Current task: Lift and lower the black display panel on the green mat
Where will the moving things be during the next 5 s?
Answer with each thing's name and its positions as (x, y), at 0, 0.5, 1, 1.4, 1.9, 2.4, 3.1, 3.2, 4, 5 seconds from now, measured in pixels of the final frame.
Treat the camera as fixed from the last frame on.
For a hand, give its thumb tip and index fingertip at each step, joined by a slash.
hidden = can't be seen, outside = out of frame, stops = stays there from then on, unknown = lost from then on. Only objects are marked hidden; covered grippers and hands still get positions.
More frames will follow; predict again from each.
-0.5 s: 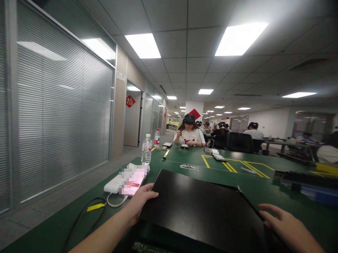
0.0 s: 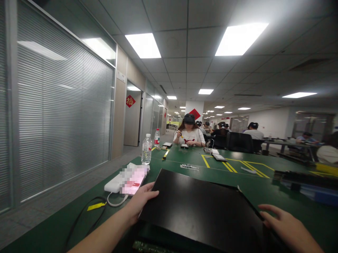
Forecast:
black display panel: (198, 206) (198, 208) (199, 207) (200, 205) (199, 205) (199, 204) (199, 212) stops
left hand: (162, 192)/(164, 184) (163, 195)/(165, 186) (164, 195)/(164, 186) (161, 184)/(163, 183) (161, 190)/(162, 185) (160, 186)/(160, 184) (156, 199)/(158, 197) (155, 200)/(157, 197) (156, 199)/(157, 194) (162, 243)/(167, 233)
right hand: (261, 209)/(256, 210) (262, 212)/(257, 212) (264, 216)/(258, 213) stops

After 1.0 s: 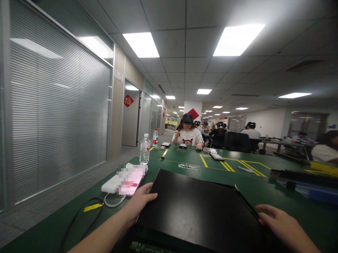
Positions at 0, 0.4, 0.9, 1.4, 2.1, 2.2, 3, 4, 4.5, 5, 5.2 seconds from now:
left hand: (161, 195)/(162, 186) (158, 185)/(160, 183) (158, 190)/(159, 185) (157, 186)/(157, 184) (153, 199)/(155, 197) (152, 200)/(154, 197) (153, 199)/(154, 194) (158, 243)/(164, 233) (147, 244)/(165, 225) stops

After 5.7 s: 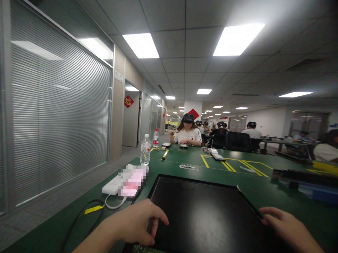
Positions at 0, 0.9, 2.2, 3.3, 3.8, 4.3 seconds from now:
black display panel: (198, 212) (197, 214) (202, 207) (201, 207) (202, 205) (201, 202)
black display housing with green circuit board: (178, 251) (178, 251) (184, 242) stops
left hand: (149, 251)/(167, 228) (158, 220)/(165, 209) (153, 195)/(156, 181) (159, 202)/(159, 187) (162, 198)/(162, 184) (165, 194)/(166, 178)
right hand: (264, 215)/(257, 213) (264, 215)/(257, 213) (271, 225)/(261, 219) (270, 229)/(259, 221) (273, 230)/(258, 220) (268, 224)/(259, 218)

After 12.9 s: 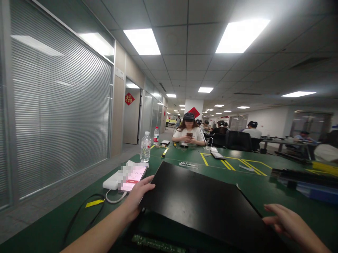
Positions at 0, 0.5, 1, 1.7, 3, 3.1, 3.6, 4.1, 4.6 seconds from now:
black display panel: (200, 199) (199, 202) (199, 203) (198, 203) (199, 202) (199, 202) (198, 206) (198, 209) (198, 209)
left hand: (158, 184)/(161, 176) (158, 188)/(161, 180) (158, 188)/(159, 181) (155, 191)/(156, 184) (159, 190)/(161, 182) (160, 188)/(162, 181) (155, 196)/(159, 189) (155, 201)/(157, 196) (155, 202)/(156, 196)
right hand: (262, 204)/(263, 208) (261, 203)/(261, 210) (258, 207)/(259, 212) (259, 208)/(259, 215) (261, 213)/(258, 217) stops

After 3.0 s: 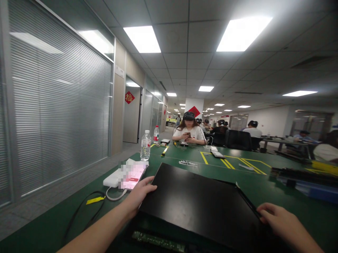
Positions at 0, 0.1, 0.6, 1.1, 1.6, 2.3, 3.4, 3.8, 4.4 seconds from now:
black display panel: (199, 200) (198, 199) (197, 203) (197, 206) (197, 206) (197, 205) (198, 206) (199, 201) (199, 202)
left hand: (159, 187)/(161, 179) (160, 185)/(162, 178) (155, 193)/(159, 186) (155, 198)/(157, 193) (155, 199)/(156, 193) (157, 195)/(159, 191) (156, 197)/(159, 190) (162, 186)/(161, 182) (162, 188)/(163, 180)

